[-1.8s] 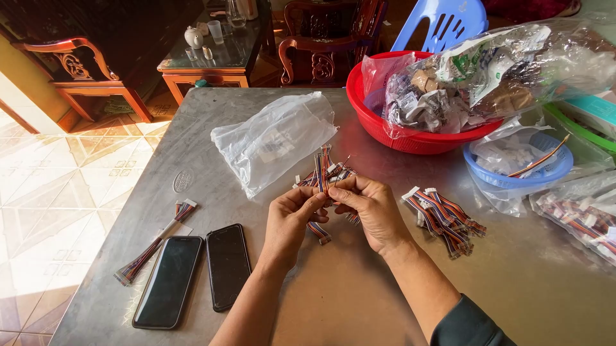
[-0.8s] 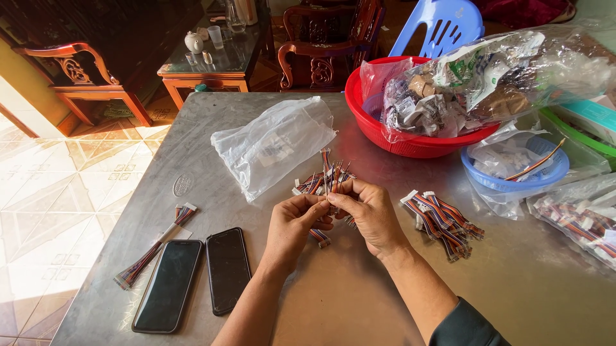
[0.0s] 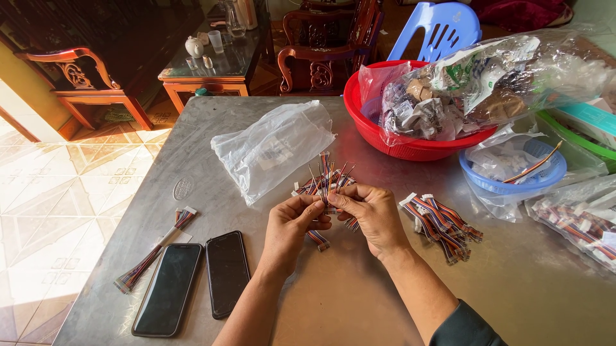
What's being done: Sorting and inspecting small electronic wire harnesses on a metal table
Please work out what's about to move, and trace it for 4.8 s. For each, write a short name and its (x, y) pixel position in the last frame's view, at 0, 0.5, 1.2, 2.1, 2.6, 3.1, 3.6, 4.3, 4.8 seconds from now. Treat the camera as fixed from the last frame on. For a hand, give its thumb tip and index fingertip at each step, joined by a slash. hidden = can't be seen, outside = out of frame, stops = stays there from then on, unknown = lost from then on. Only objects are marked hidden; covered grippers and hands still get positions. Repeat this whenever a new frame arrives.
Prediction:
multicolored wire harness: (326, 192) (350, 190) (353, 190) (343, 194) (345, 196) (346, 195) (345, 194) (336, 196) (335, 194)
left hand: (322, 202)/(326, 201) (309, 198)/(315, 194) (322, 219)/(319, 215) (312, 196)/(317, 181) (315, 200)/(319, 183) (319, 200)/(322, 183) (321, 201)/(322, 184) (324, 207)/(320, 192) (317, 196)/(319, 194)
right hand: (327, 195)/(331, 197) (341, 183)/(340, 184) (341, 186)/(341, 184) (330, 203)/(334, 201) (331, 209)/(333, 211) (329, 202)/(333, 203) (329, 202)/(332, 202) (326, 208)/(327, 207) (324, 202)/(325, 202)

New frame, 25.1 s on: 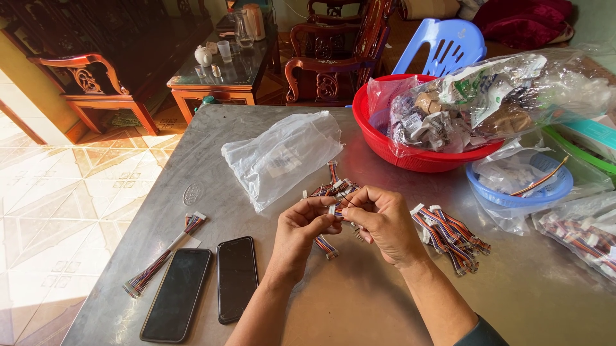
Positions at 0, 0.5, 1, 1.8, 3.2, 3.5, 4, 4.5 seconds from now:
left hand: (333, 217)/(334, 200) (333, 216)/(334, 201) (329, 204)/(334, 203) (332, 215)/(334, 199) (333, 215)/(335, 198) (334, 215)/(335, 199) (333, 217)/(336, 202) (329, 206)/(331, 210)

